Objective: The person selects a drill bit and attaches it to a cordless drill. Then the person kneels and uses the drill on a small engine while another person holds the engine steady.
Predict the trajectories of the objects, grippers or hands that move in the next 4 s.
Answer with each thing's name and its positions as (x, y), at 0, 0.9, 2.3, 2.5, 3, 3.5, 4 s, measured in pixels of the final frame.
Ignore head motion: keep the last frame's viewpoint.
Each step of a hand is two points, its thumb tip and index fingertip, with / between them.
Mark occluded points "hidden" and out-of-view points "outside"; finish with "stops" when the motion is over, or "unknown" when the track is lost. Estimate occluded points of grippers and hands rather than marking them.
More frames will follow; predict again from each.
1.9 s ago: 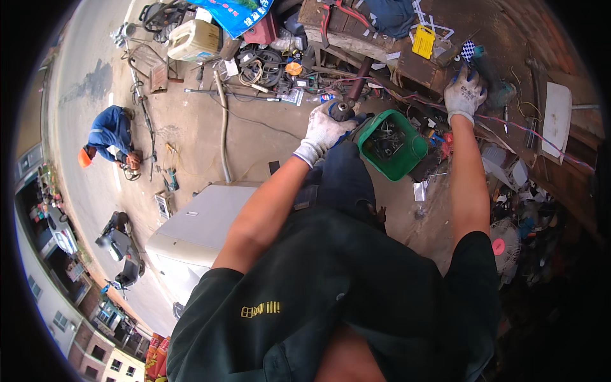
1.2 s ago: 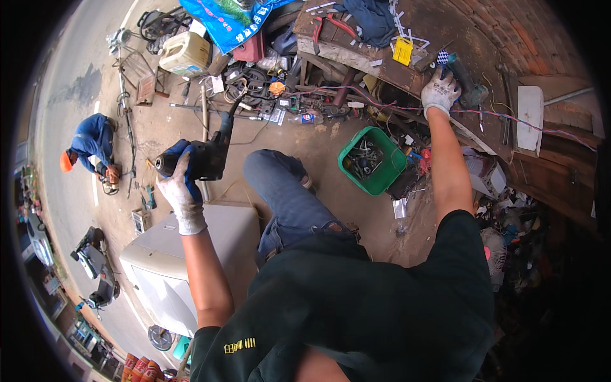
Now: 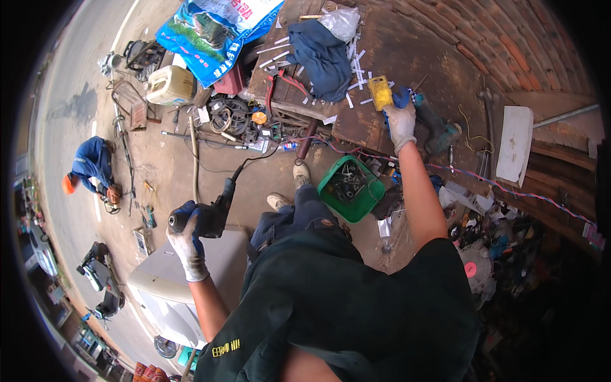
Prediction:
dark blue-gray power drill: (208, 219) (218, 222) (232, 207) (214, 217) (168, 265) (153, 274) (160, 278)
thin metal drill bit: hidden hidden (267, 145) (180, 204) (124, 238) hidden hidden
yellow drill bit case: (381, 93) (359, 111) stops
left hand: (194, 215)/(191, 206) (208, 218)/(204, 208) (248, 203)/(233, 190) (228, 217)/(209, 192) (136, 244)/(142, 219) (100, 243)/(117, 229) (87, 271)/(90, 258)
right hand: (385, 102)/(392, 87) (373, 100)/(378, 90) (286, 132)/(272, 122) (184, 196)/(173, 187) (112, 231)/(110, 222) (120, 268)/(84, 217) (223, 262)/(190, 242)

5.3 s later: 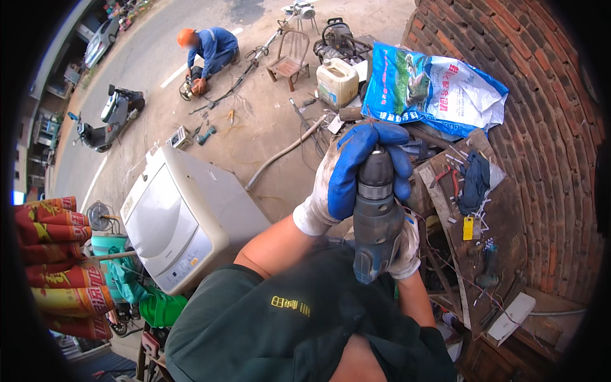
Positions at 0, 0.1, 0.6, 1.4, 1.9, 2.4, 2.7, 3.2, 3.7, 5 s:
dark blue-gray power drill: (377, 222) (378, 222) (378, 222) (378, 223) (381, 222) (382, 225) (382, 224) (382, 226) (381, 226) (385, 240)
thin metal drill bit: (371, 124) (372, 124) (377, 126) (385, 128) (386, 135) (388, 142) (385, 140) (385, 141) (384, 144) (354, 185)
left hand: (360, 129)/(399, 137) (362, 130)/(399, 140) (367, 130)/(401, 145) (368, 132)/(402, 149) (368, 121)/(404, 145) (371, 132)/(404, 143) (392, 152)/(404, 149) (394, 154)/(406, 154) (399, 175)/(407, 157) (340, 172)/(356, 171)
right hand: (369, 246)/(393, 226) (369, 246)/(392, 225) (368, 246)/(391, 223) (365, 248)/(392, 223) (367, 250)/(392, 226) (365, 255)/(390, 228) (369, 249)/(387, 228) (385, 226)/(366, 214) (394, 215)/(368, 205) (388, 304)/(391, 283)

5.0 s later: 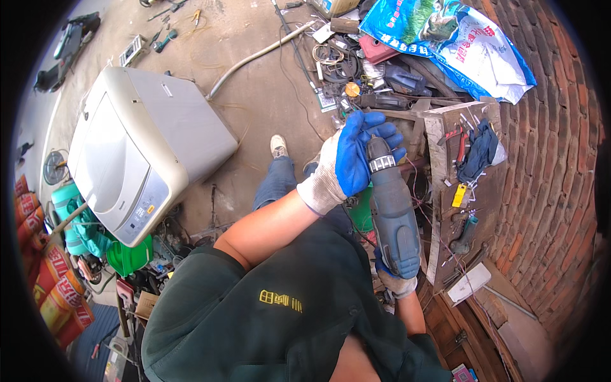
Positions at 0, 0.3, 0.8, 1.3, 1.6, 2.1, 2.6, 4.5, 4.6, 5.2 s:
dark blue-gray power drill: (393, 210) (397, 211) (397, 211) (393, 224) (387, 235) (403, 242) (417, 247) (422, 241) stops
thin metal drill bit: (371, 135) (371, 132) (365, 134) (356, 145) (348, 157) hidden hidden (370, 176) (371, 174) (398, 152)
left hand: (354, 112)/(379, 117) (349, 108)/(378, 113) (347, 117)/(387, 122) (354, 161)/(384, 139) (357, 177)/(377, 146) (348, 210)/(373, 175) (362, 217)/(376, 195) (368, 155)/(395, 166) (367, 156)/(395, 164) (398, 181)/(417, 153)
right hand: (377, 270)/(385, 251) (380, 270)/(382, 259) (373, 261)/(377, 249) (378, 269)/(385, 251) (381, 273)/(381, 260) (425, 283)/(405, 272) (425, 300)/(411, 279) (429, 313)/(416, 276) (428, 312)/(413, 276) (389, 297)/(397, 248)

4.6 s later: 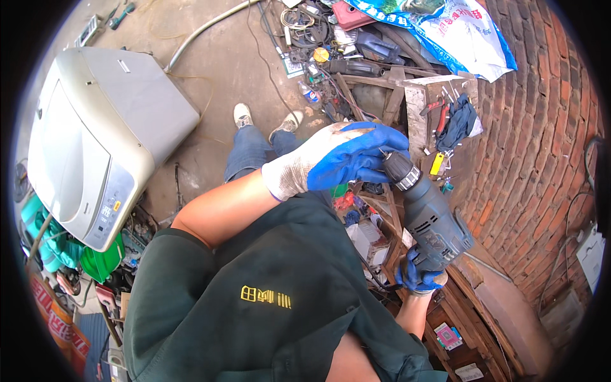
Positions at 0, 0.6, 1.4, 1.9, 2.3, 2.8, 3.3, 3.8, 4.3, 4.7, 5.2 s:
dark blue-gray power drill: (429, 216) (431, 213) (434, 216) (438, 221) (439, 225) (446, 230) (442, 224) (447, 223) (438, 209) (449, 213) (446, 214)
thin metal drill bit: (381, 150) (422, 131) (427, 138) (426, 129) (430, 132) (440, 135) (433, 131) (451, 126) (436, 102) (458, 98) (457, 95)
left hand: (380, 131)/(404, 140) (426, 162)/(436, 133) (420, 122)/(433, 119) (444, 150)/(446, 128) (447, 198)/(451, 144) (457, 205)/(460, 134) (453, 204)/(466, 149) (481, 228)/(481, 137) (487, 209)/(487, 128) (512, 214)/(497, 122) (515, 214)/(509, 130)
right hand: (431, 281)/(414, 248) (392, 270)/(396, 221) (409, 262)/(391, 235) (392, 270)/(400, 224) (407, 267)/(397, 238) (406, 272)/(399, 237) (392, 272)/(405, 228) (391, 252)/(388, 228) (396, 220)/(380, 203) (387, 240)/(388, 208) (383, 242)/(385, 198)

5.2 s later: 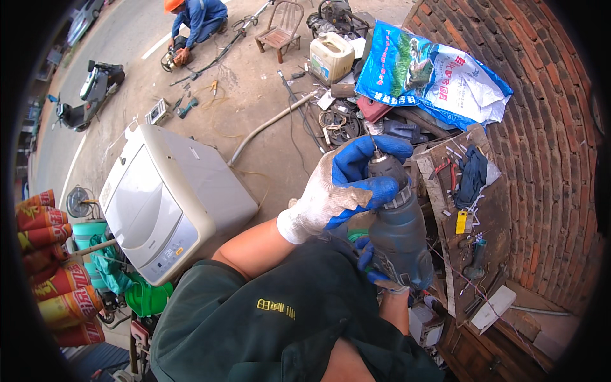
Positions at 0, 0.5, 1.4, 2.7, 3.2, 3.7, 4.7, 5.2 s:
dark blue-gray power drill: (400, 232) (402, 235) (395, 230) (352, 204) (309, 148) (281, 100) (241, 27) outside
thin metal drill bit: (373, 143) (379, 142) (367, 141) (315, 120) (272, 76) hidden hidden hidden
left hand: (387, 188)/(403, 144) (385, 187)/(408, 143) (353, 181)/(377, 127) (275, 151)/(321, 100) (250, 103)/(289, 92) (296, 72)/(306, 78) (253, 12)/(253, 8) outside
right hand: (372, 276)/(373, 242) (369, 278)/(373, 243) (378, 281)/(374, 245) (345, 251)/(342, 230) (319, 206)/(316, 186) (297, 52)/(271, 39) (227, 1)/(226, 2) outside

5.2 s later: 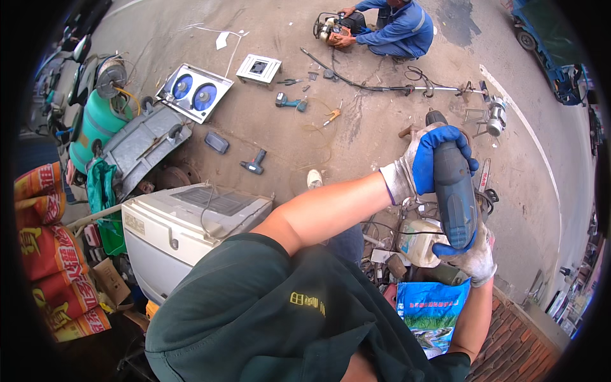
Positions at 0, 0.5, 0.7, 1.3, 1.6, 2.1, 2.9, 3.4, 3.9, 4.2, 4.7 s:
dark blue-gray power drill: (453, 186) (393, 101) (385, 75) (337, 19) (309, 5) (313, 14) (321, 25) stops
left hand: (451, 135)/(459, 146) (395, 80)/(396, 83) (385, 57)/(385, 62) (340, 11)/(343, 16) (317, 3)/(318, 6) (319, 11)/(319, 17) (320, 24)/(327, 25) stops
right hand: (444, 245)/(472, 197) (392, 132)/(404, 111) (387, 98)/(395, 82) (333, 25)/(346, 22) (300, 6)/(318, 7) (306, 16)/(319, 17) (310, 27)/(323, 25) stops

